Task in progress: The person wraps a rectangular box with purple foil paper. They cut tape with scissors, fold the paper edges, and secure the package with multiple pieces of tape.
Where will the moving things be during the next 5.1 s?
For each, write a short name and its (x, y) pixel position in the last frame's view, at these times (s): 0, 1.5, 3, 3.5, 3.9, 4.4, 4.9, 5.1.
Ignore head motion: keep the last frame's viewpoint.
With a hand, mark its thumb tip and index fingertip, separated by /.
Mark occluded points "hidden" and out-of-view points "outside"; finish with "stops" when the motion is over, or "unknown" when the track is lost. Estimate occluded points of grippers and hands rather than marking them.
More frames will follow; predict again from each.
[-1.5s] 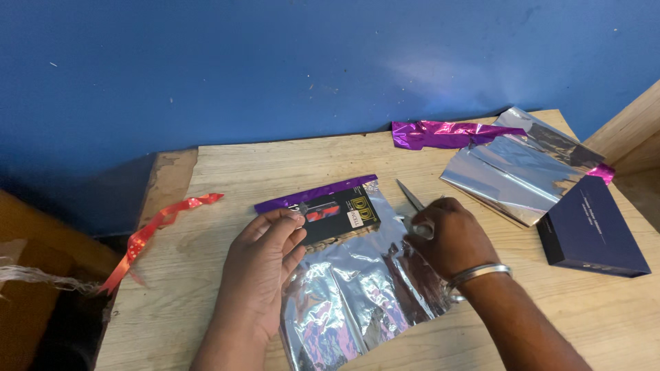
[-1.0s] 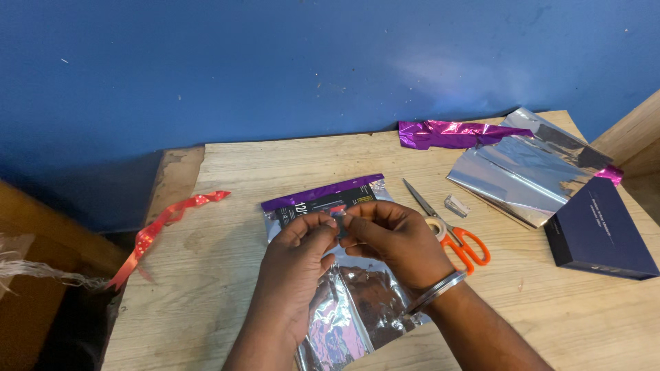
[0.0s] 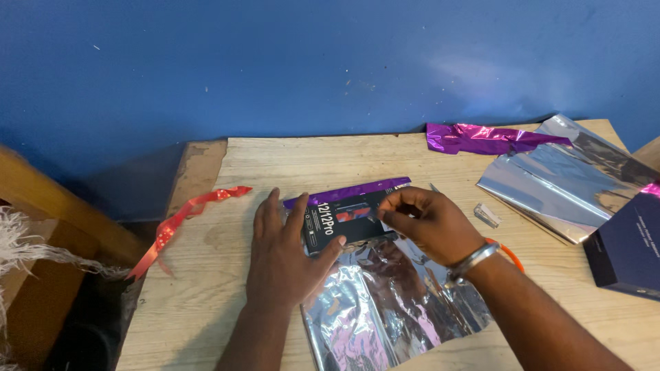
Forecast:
small piece of clear tape: (375, 210) (302, 204) hidden hidden hidden hidden hidden hidden
left hand: (343, 241)/(303, 192) (308, 233)/(291, 204) (310, 238)/(281, 195) (309, 237)/(278, 199) (309, 238)/(280, 197) (345, 253)/(310, 205) (349, 260)/(300, 193) (348, 261)/(304, 194)
right hand: (385, 218)/(383, 217) (305, 207)/(306, 207) (298, 201)/(315, 188) (295, 207)/(316, 188) (294, 206)/(316, 185) (368, 256)/(372, 215) (381, 245)/(395, 207) (377, 241)/(395, 204)

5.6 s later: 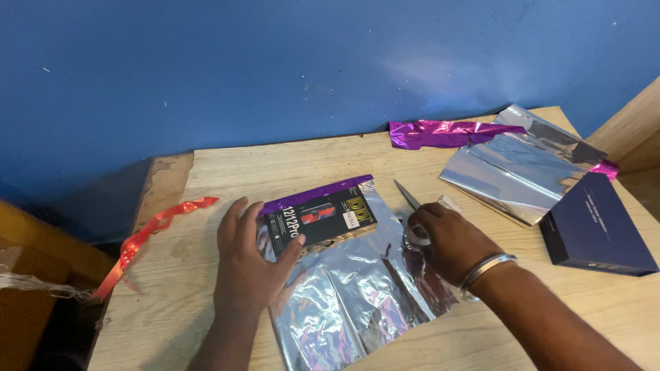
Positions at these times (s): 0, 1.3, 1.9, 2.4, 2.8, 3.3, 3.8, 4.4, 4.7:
roll of clear tape: (418, 233) (350, 220) (356, 244) (357, 246) (345, 239) (356, 246) (370, 240) (382, 199) (378, 197)
left hand: (300, 243)/(261, 207) (351, 244)/(338, 195) (339, 245)/(352, 243) (356, 263)/(355, 237) (345, 265)/(337, 219) (354, 266)/(348, 214) (367, 255)/(371, 214) (371, 204)/(370, 180) (364, 201)/(360, 191)
right hand: (425, 249)/(414, 227) (381, 233)/(365, 229) (350, 257)/(364, 220) (364, 251)/(372, 233) (372, 256)/(361, 235) (371, 263)/(356, 248) (378, 244)/(356, 231) (393, 220)/(382, 195) (388, 223)/(382, 196)

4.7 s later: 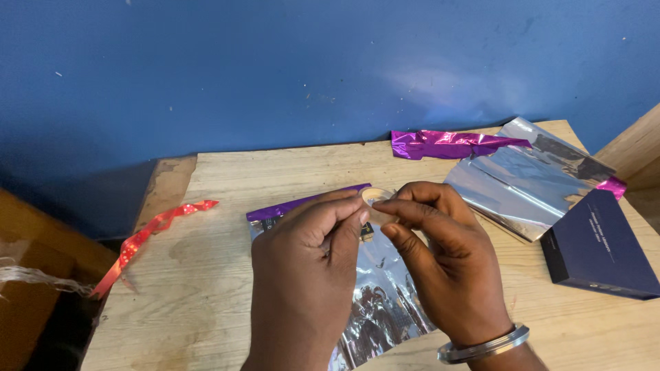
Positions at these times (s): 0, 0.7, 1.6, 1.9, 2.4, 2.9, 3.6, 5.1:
roll of clear tape: (378, 205) (351, 225) (349, 229) (329, 231) (330, 229) (314, 218) (327, 213) (338, 230)
orange-handled scissors: hidden hidden hidden (429, 237) (432, 238) (406, 262) (359, 258) (452, 240)
left hand: (363, 209)/(361, 199) (333, 230)/(333, 230) (312, 225)/(327, 232) (304, 222)/(323, 231) (303, 221)/(320, 231) (284, 218)/(292, 222) (294, 217)/(306, 220) (300, 216)/(313, 218)
right hand: (388, 232)/(383, 205) (365, 241)/(358, 223) (382, 228)/(361, 214) (435, 259)/(435, 247) (444, 269)/(447, 248) (492, 237)/(412, 300) (416, 226)/(358, 289) (442, 254)/(464, 247)

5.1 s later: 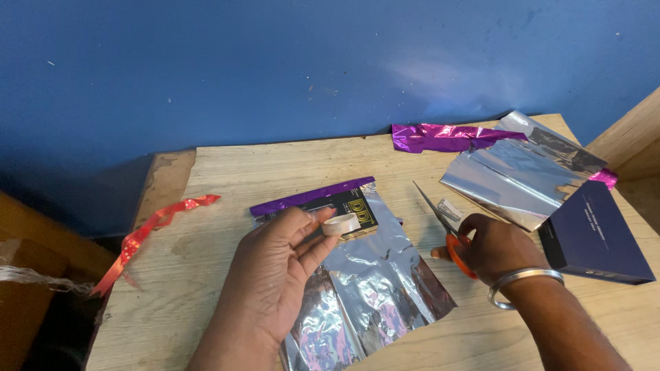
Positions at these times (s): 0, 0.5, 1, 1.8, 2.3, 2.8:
roll of clear tape: (341, 225) (355, 237) (349, 239) hidden hidden hidden
orange-handled scissors: (453, 233) (416, 201) (416, 201) (416, 201) hidden hidden
small piece of clear tape: (318, 214) (337, 219) (351, 221) (378, 217) (337, 197) (337, 196)
left hand: (303, 211)/(316, 212) (321, 216)/(337, 218) (335, 221)/(342, 224) (236, 230)/(248, 207) (280, 233)/(277, 205) (315, 240)/(287, 210)
right hand: (442, 247)/(463, 239) (379, 240)/(378, 225) (356, 239)/(360, 224) (388, 216)/(381, 220) (342, 197)/(342, 201) (339, 191)/(346, 195)

